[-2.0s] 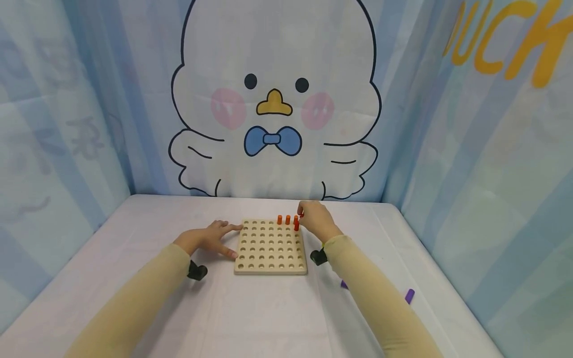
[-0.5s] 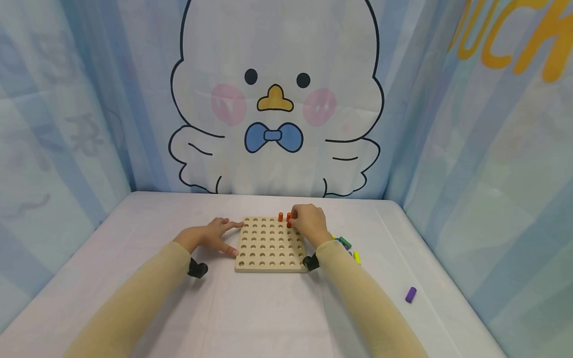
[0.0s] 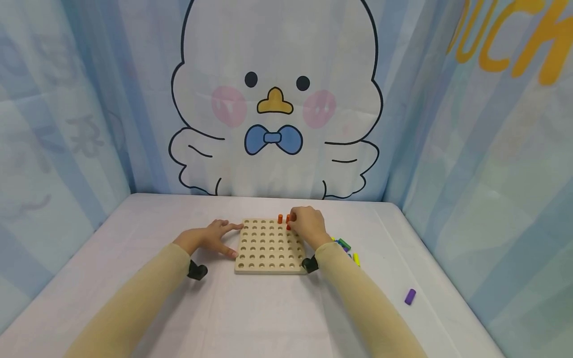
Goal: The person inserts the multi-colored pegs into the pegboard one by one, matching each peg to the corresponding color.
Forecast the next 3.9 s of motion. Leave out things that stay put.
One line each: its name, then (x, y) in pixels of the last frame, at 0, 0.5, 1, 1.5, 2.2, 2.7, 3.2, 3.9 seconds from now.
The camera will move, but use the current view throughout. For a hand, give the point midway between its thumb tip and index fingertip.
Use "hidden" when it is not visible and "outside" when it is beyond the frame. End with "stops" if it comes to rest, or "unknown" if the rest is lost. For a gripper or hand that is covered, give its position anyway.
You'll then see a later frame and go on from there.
right hand: (292, 222) (295, 219) (317, 222) (337, 239) (350, 271) (350, 280) (351, 280) (352, 274)

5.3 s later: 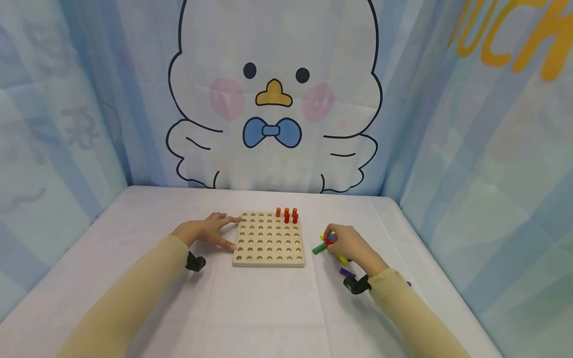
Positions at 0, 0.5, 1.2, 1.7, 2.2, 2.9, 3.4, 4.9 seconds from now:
red peg: (328, 242) (316, 228) (302, 214) (292, 210) (284, 215) (279, 218) stops
right hand: (328, 245) (315, 230) (302, 215) (295, 209) (288, 211) (283, 213) (283, 213) (297, 214)

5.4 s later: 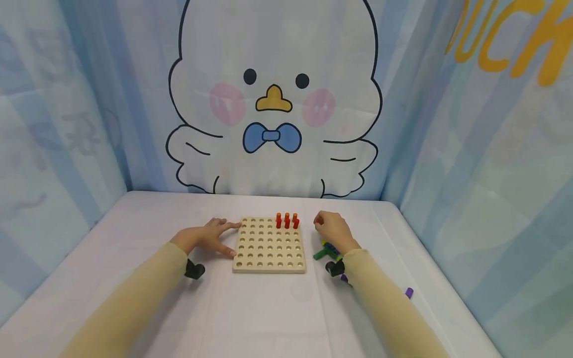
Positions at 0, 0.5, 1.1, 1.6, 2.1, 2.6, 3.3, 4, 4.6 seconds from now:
green peg: hidden hidden hidden hidden (334, 231) (324, 221) (300, 228) (298, 231) (297, 231)
right hand: (317, 224) (337, 234) (339, 239) (337, 240) (334, 234) (322, 223) (303, 221) (301, 225) (299, 224)

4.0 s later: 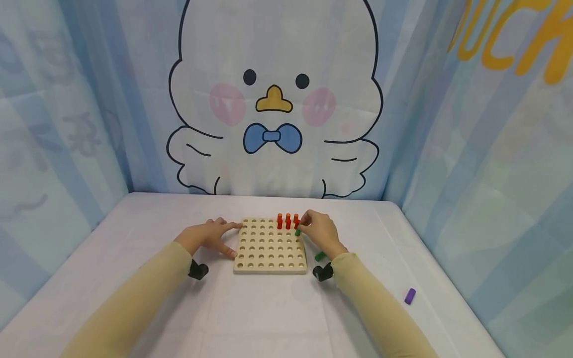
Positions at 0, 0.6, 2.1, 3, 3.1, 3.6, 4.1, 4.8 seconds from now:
green peg: (321, 256) (321, 256) (319, 255) (318, 255) (316, 253) (310, 244) (306, 237) (296, 232)
right hand: (301, 226) (299, 225) (320, 256) (319, 257) (317, 256) (309, 247) (304, 240) (299, 227)

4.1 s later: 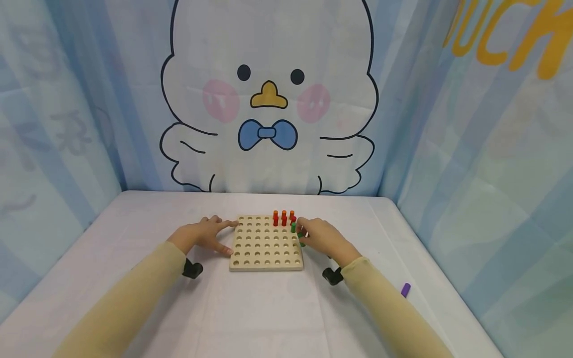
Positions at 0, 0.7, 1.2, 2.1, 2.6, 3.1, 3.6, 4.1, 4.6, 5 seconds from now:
green peg: (302, 235) (292, 230) (288, 227) stops
right hand: (300, 237) (295, 225) (291, 223) (288, 223) (287, 224) (286, 223) (287, 223) (303, 226) (324, 239) (323, 245)

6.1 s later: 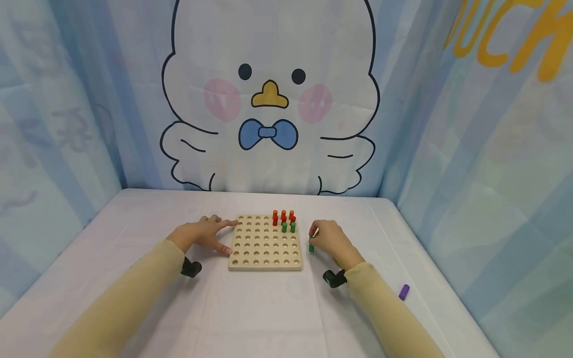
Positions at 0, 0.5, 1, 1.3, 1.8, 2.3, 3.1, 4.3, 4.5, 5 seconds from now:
green peg: (312, 247) (300, 231) (286, 223) (279, 224) (277, 224) stops
right hand: (312, 239) (303, 226) (291, 217) (285, 219) (283, 219) (281, 221) (277, 222) (311, 227) (320, 232) (323, 233)

